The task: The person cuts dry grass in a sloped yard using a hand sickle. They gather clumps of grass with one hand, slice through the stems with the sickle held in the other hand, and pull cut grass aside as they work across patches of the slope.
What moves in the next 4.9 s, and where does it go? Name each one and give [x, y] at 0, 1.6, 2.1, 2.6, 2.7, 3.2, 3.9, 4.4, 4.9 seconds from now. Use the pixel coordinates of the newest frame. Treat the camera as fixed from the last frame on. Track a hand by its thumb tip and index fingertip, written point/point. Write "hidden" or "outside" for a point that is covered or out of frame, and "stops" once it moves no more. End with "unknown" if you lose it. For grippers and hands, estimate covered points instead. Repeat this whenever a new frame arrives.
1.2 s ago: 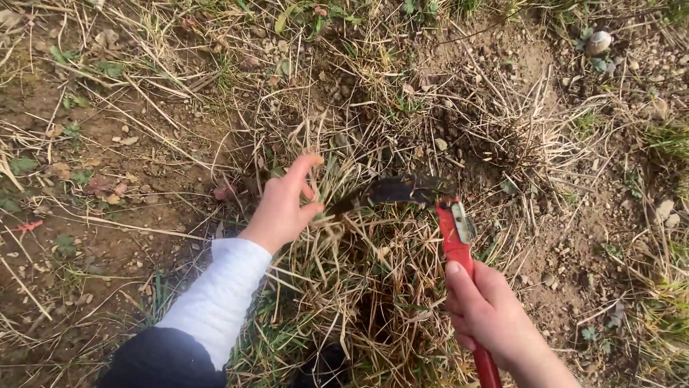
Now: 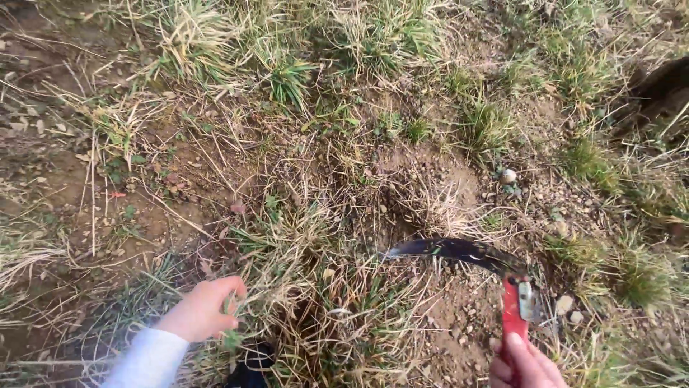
red-handled sickle: [515, 302] hidden hidden [379, 76] [361, 20] outside [390, 19] [379, 30] [376, 30]
left hand: [232, 321]/[244, 302] [204, 278]/[208, 259] [242, 206]/[247, 187] [226, 131]/[233, 121] [210, 111]/[222, 100] [217, 55]/[216, 61] [294, 76]/[287, 26] [295, 79]/[306, 61] [261, 50]/[254, 67]

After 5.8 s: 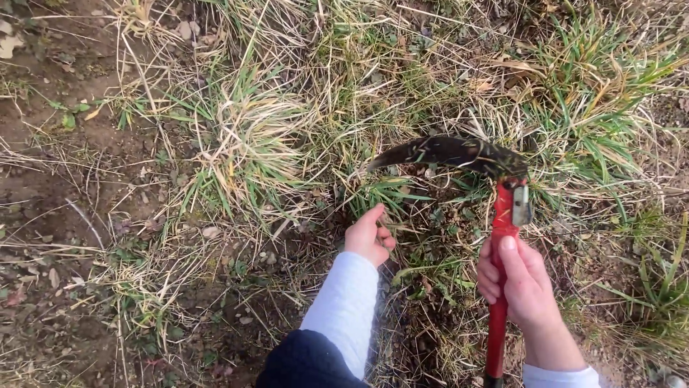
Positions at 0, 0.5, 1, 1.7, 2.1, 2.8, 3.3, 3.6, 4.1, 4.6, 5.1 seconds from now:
red-handled sickle: [506, 216] [453, 223] [490, 240] [573, 260] [490, 219] [544, 247] [508, 251] [485, 244] [468, 220] [460, 230] [510, 241]
tuft of green grass: [385, 198] [374, 202] [376, 197] [388, 232] [385, 291] stops
left hand: [383, 207]/[385, 208] [363, 206]/[355, 211] [358, 211]/[359, 217] [371, 251]/[376, 248] [310, 281]/[320, 272] [380, 213]/[411, 170] [380, 185]/[384, 180] [368, 180]/[369, 169] [362, 180]/[369, 174] [367, 174]/[372, 172] [360, 310]/[370, 258]
right hand: [501, 241]/[483, 260] [452, 239]/[445, 258] [477, 269]/[479, 292] [564, 294]/[563, 324] [474, 238]/[459, 265] [528, 262]/[506, 281] [492, 267]/[480, 286] [472, 259]/[459, 279] [462, 233]/[453, 256] [460, 252]/[459, 275] [500, 266]/[487, 288]

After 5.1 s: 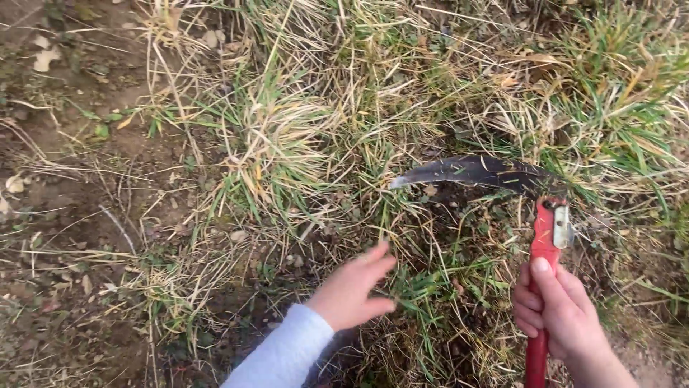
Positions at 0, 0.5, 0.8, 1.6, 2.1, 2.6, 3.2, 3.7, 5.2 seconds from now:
red-handled sickle: [546, 235] [477, 208] [467, 209] [324, 178] [407, 235] [483, 221] [458, 222] [400, 192] [368, 167]
bunch of dry grass: [278, 135] [278, 135] [304, 118] [282, 107] [273, 130] [340, 287] [345, 288] [345, 288] hidden
wisp of dry grass: hidden hidden hidden hidden hidden hidden hidden [280, 130] [253, 159]
left hand: [393, 307]/[400, 255] [308, 150]/[295, 75] [299, 135]/[298, 125] [279, 117]/[274, 112] [276, 125]/[271, 118] [339, 260]/[337, 241] [284, 181]/[300, 174] [276, 148]/[283, 127] [256, 160]/[244, 145]
right hand: [536, 261]/[523, 284] [463, 231]/[456, 254] [455, 233]/[448, 253] [314, 186]/[313, 204] [399, 255]/[403, 278] [468, 232]/[462, 256] [444, 237]/[439, 258] [391, 201]/[383, 219] [361, 190]/[374, 202]

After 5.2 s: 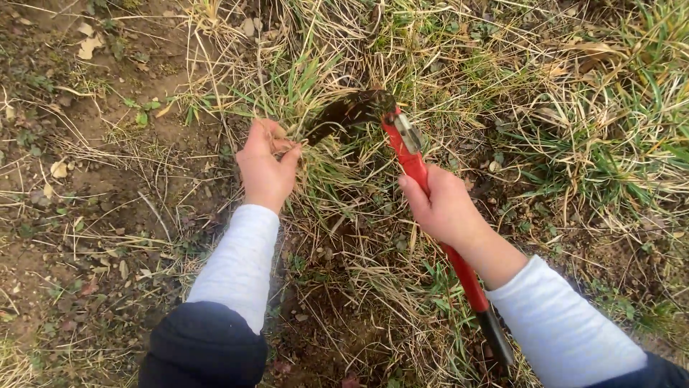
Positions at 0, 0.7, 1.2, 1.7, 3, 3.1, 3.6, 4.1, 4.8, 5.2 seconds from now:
red-handled sickle: [409, 160] [475, 177] [540, 175] outside [680, 208] [662, 198] outside outside outside outside
bunch of dry grass stems: hidden hidden hidden hidden [607, 92] [607, 96] [585, 120] [545, 217] hidden hidden
left hand: [294, 150]/[283, 134] [378, 378]/[391, 355] [418, 312]/[423, 332] unknown
right hand: [402, 183]/[414, 196] [459, 201]/[465, 216] [523, 193]/[504, 213] [676, 283]/[659, 298] [662, 217]/[645, 233] [647, 207]/[634, 227] outside outside outside [674, 233]/[656, 244]

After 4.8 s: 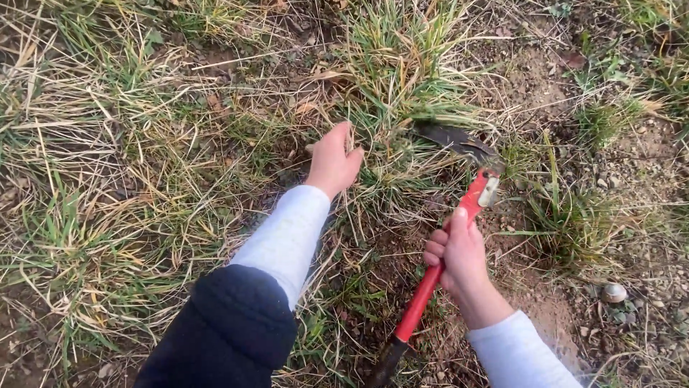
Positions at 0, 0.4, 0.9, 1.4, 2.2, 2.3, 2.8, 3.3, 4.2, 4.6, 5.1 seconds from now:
red-handled sickle: [472, 203] [441, 200] [416, 186] [447, 237] [494, 204] [482, 208] [498, 237] [484, 181] [460, 310] [482, 206] [334, 284]
handful of green and dry grass: hidden [384, 127] [401, 119] [402, 145] [374, 360] hidden hidden hidden hidden hidden hidden
left hand: [365, 154]/[354, 134] [392, 137]/[367, 105] [389, 124]/[389, 105] [382, 153]/[394, 131] outside/[373, 366] outside/[355, 366] outside/[339, 370] outside/[332, 359] [357, 368]/[355, 342] outside outside
right hand: [458, 208]/[447, 223] [434, 210]/[423, 226] [410, 191]/[403, 209] [440, 253]/[440, 276] [475, 226]/[471, 241] [467, 231]/[462, 247] [482, 246]/[490, 261] [484, 175]/[475, 199] [466, 331]/[497, 323] [470, 235]/[534, 239] [343, 320]/[348, 314]

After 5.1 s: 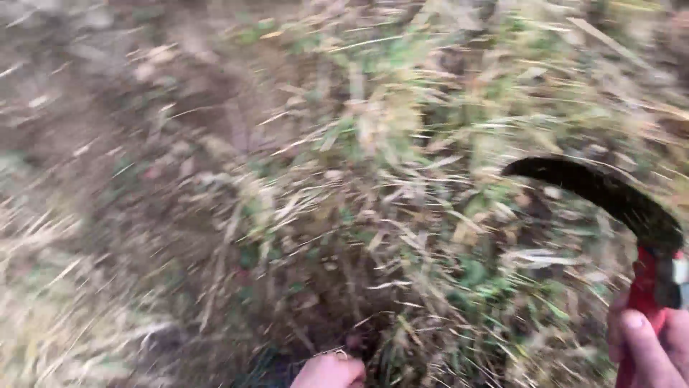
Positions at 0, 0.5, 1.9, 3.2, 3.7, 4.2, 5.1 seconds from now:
red-handled sickle: [649, 280] [288, 191] [117, 372] [64, 355] [95, 334] [108, 359] [208, 333]
left hand: [362, 383]/[355, 378] outside outside outside [3, 358]/outside outside outside
right hand: [635, 312]/[623, 310] [301, 220]/[304, 235] outside [68, 370]/[74, 384] [101, 345]/[104, 363] [115, 375]/outside [211, 353]/[226, 366]

